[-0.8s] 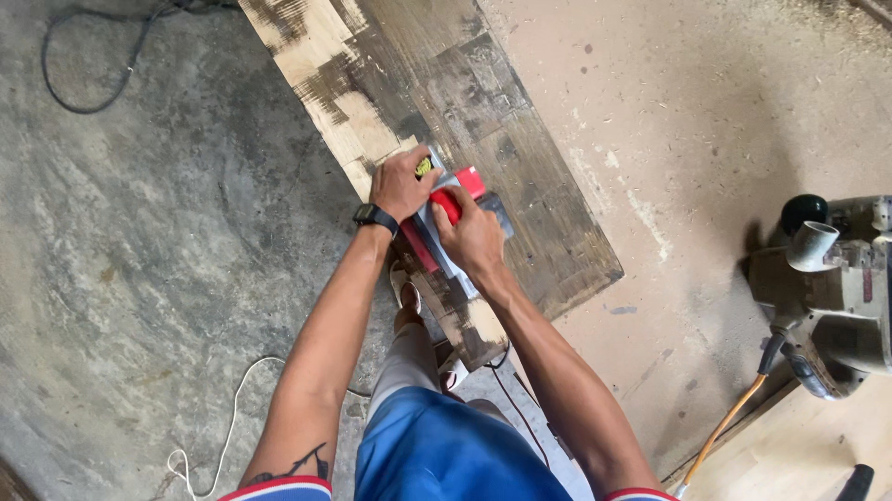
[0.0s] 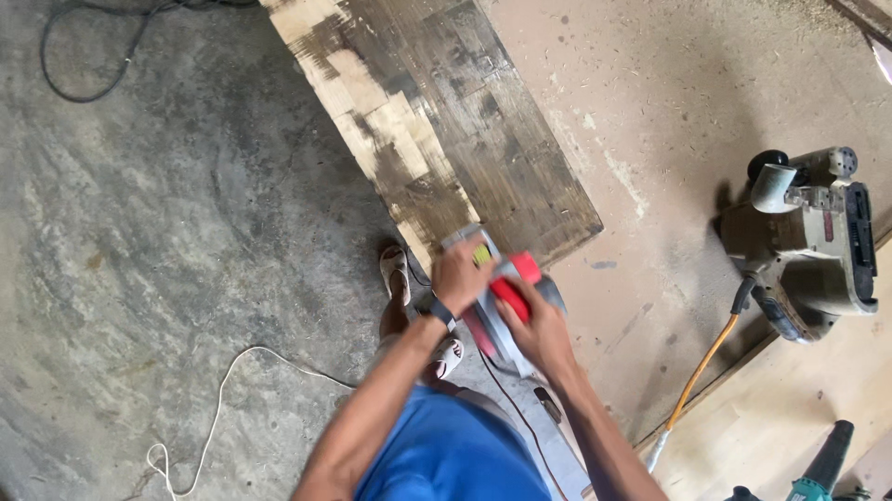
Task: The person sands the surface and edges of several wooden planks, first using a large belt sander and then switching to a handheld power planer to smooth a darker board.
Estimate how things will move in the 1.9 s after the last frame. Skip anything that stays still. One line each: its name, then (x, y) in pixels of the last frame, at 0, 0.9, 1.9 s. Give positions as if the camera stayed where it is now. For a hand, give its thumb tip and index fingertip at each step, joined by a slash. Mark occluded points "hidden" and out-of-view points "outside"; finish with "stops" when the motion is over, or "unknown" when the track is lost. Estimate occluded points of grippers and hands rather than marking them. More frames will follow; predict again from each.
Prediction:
red and grey handheld power planer: (499, 298) (467, 307) (360, 112)
left hand: (492, 262)/(485, 242) (464, 269)/(453, 250) (357, 72)/(348, 54)
right hand: (496, 304)/(501, 277) (459, 313)/(467, 290) (341, 88)/(353, 81)

